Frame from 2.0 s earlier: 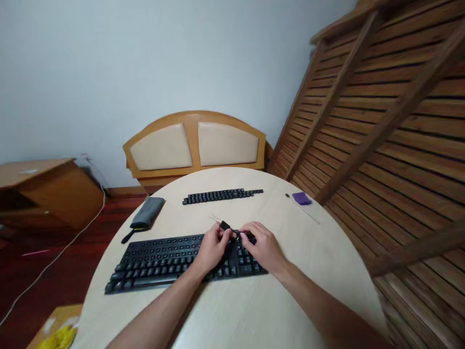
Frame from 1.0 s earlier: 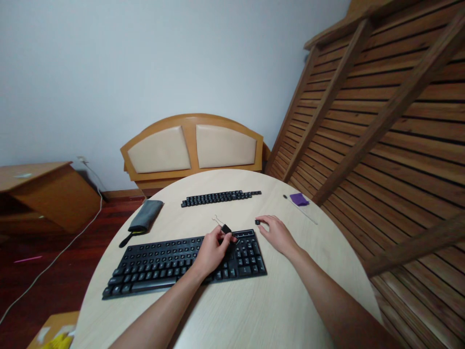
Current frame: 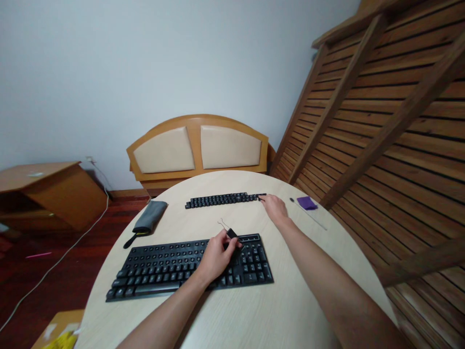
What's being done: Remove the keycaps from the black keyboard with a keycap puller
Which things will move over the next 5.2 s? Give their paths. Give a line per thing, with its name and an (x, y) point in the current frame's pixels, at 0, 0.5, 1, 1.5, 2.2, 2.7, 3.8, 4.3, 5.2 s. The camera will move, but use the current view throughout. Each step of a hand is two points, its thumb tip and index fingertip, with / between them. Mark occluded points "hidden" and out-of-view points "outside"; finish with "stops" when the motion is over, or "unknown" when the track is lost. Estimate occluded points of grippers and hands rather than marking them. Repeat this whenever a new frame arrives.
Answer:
black keyboard: (192, 266) (192, 266) (192, 266) (192, 266) (184, 271) stops
wire keycap puller with black handle: (232, 234) (232, 234) (235, 237) (238, 238) (243, 245) (243, 248) (237, 237) (233, 232) (231, 235)
small black keycap: hidden hidden hidden hidden hidden hidden (247, 249) (243, 247) (253, 231)
left hand: (238, 237)/(234, 245) (238, 237)/(234, 245) (242, 242)/(241, 249) (243, 243)/(244, 250) (247, 253)/(245, 258) (249, 256)/(249, 258) (241, 241)/(239, 249) (238, 237)/(238, 245) (240, 237)/(240, 243)
right hand: (263, 201)/(259, 198) (261, 200)/(258, 197) (264, 211)/(261, 204) (257, 240)/(252, 236) (254, 243)/(248, 240) (255, 259)/(250, 255) (249, 255)/(247, 248) (246, 252)/(242, 248) (256, 229)/(253, 230)

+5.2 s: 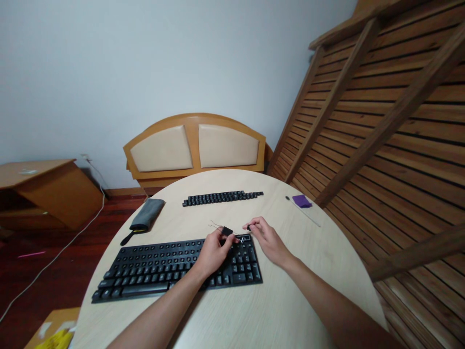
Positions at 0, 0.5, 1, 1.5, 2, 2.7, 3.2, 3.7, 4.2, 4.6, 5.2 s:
wire keycap puller with black handle: (227, 232) (228, 232) (229, 233) (229, 233) (229, 233) (233, 237) (239, 246) (244, 253) (245, 254) (238, 241) (234, 236)
small black keycap: (249, 227) (262, 218) (264, 203) (260, 196) stops
long black keycap: hidden hidden hidden hidden hidden hidden hidden hidden hidden (250, 243) (268, 222)
left hand: (236, 233)/(236, 239) (236, 235)/(235, 241) (237, 235)/(235, 241) (237, 235)/(235, 241) (237, 236)/(235, 242) (240, 240)/(242, 244) (244, 250)/(250, 248) (247, 258)/(257, 253) (246, 256)/(256, 254) (240, 243)/(246, 246) (238, 238)/(242, 242)
right hand: (251, 226)/(249, 227) (264, 220)/(260, 216) (267, 206)/(263, 203) (263, 198)/(260, 195) (262, 198)/(259, 194) (256, 235)/(252, 231) (256, 265)/(253, 249) (253, 262)/(251, 253) (252, 260)/(248, 253) (250, 260)/(250, 255) (268, 222)/(265, 218)

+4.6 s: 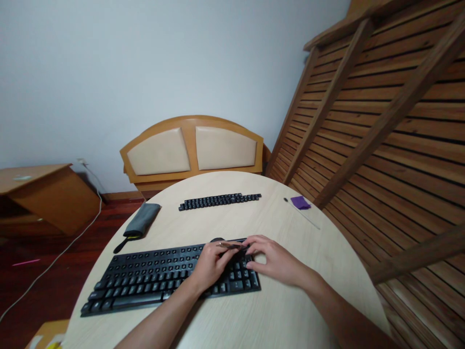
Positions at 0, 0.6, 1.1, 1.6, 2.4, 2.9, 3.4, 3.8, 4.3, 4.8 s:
black keyboard: (176, 274) (176, 274) (176, 274) (176, 274) (176, 274) (176, 274) (176, 274) (178, 276) (221, 271) (270, 272)
wire keycap puller with black handle: (235, 246) (231, 241) (232, 240) (232, 241) (232, 241) (232, 241) (232, 240) (219, 232) (207, 237) (199, 237)
long black keycap: (247, 249) (266, 225) (265, 206) (262, 200) stops
left hand: (237, 248)/(244, 252) (235, 243)/(240, 247) (236, 244)/(241, 245) (236, 244)/(241, 245) (236, 243)/(239, 249) (236, 243)/(240, 247) (235, 243)/(240, 247) (224, 236)/(229, 240) (211, 242)/(214, 246) (199, 245)/(201, 251)
right hand: (248, 266)/(247, 261) (266, 225)/(263, 221) (266, 204)/(266, 202) (264, 198)/(265, 200) (262, 197)/(264, 200) (260, 201)/(262, 198) (262, 202)/(264, 196) (234, 239)/(231, 235) (271, 247)/(265, 240) (305, 243)/(301, 233)

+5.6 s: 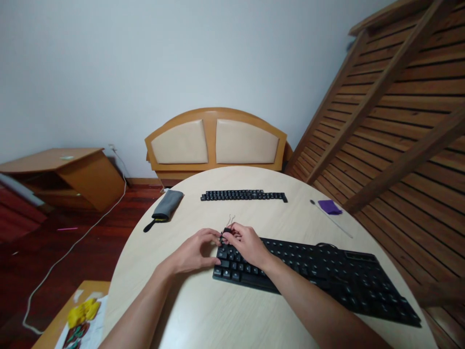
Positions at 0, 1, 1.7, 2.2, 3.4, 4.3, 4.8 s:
wire keycap puller with black handle: (227, 231) (226, 236) (231, 228) (240, 219) (237, 221) stops
wide black keycap: hidden (221, 250) (221, 245) (219, 242) (202, 209) (202, 201) (203, 201)
left hand: (219, 263)/(221, 248) (222, 257)/(223, 256) (221, 254)/(223, 248) (220, 243)/(219, 244) (202, 211)/(203, 208) (201, 204)/(203, 201) (202, 204)/(203, 199)
right hand: (224, 235)/(224, 236) (222, 240)/(219, 241) (225, 232)/(224, 230) (234, 221)/(234, 220) (232, 223)/(232, 223) stops

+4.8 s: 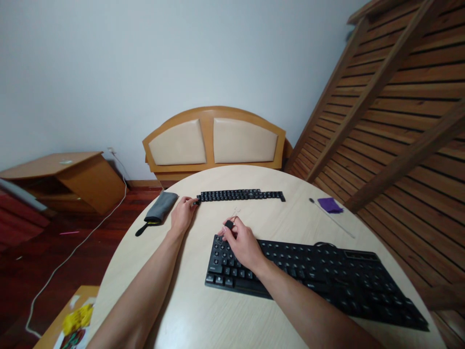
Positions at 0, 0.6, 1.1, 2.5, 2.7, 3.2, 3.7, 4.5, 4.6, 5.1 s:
black keyboard: (302, 275) (302, 275) (296, 267) (300, 270) stops
wire keycap puller with black handle: (229, 225) (226, 219) (229, 220) (230, 238) (234, 230) stops
small black keycap: hidden hidden hidden hidden (224, 245) (222, 239) (209, 225) (207, 213) (205, 204) (203, 202)
left hand: (196, 205)/(198, 201) (203, 212)/(207, 208) (217, 244)/(224, 232) (223, 253)/(225, 248) (224, 252)/(225, 249) (221, 241)/(218, 242) (208, 227)/(208, 225) (206, 215)/(209, 214) (205, 207)/(208, 206) (203, 206)/(206, 203)
right hand: (224, 227)/(223, 226) (220, 222)/(220, 222) (224, 225)/(224, 224) (225, 243)/(224, 248) (228, 237)/(225, 242) (231, 230)/(231, 232) (230, 234)/(229, 228) stops

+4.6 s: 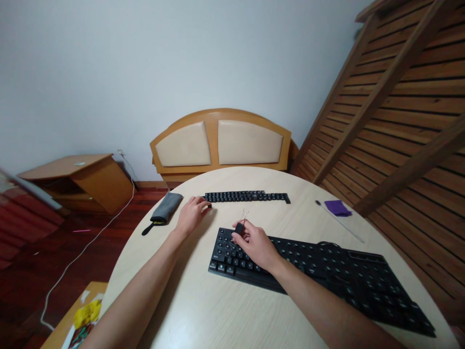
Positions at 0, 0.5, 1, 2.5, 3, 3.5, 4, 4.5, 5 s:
wire keycap puller with black handle: (240, 229) (240, 229) (239, 229) (238, 232) (236, 238) (236, 244) (243, 228) (253, 216) (253, 215)
small black keycap: hidden hidden hidden hidden hidden hidden (234, 248) (240, 227) (241, 230)
left hand: (209, 208)/(212, 207) (207, 207)/(210, 204) (207, 206)/(209, 203) (228, 256)/(235, 237) (232, 261)/(236, 242) (231, 263)/(235, 241) (231, 259)/(234, 241) (240, 230)/(239, 226) (242, 233)/(240, 229)
right hand: (234, 234)/(233, 229) (234, 235)/(233, 229) (234, 235)/(232, 230) (234, 232)/(233, 237) (232, 240)/(231, 245) (233, 247)/(237, 253) (236, 231)/(237, 238) (247, 217)/(244, 220) (246, 217)/(245, 221)

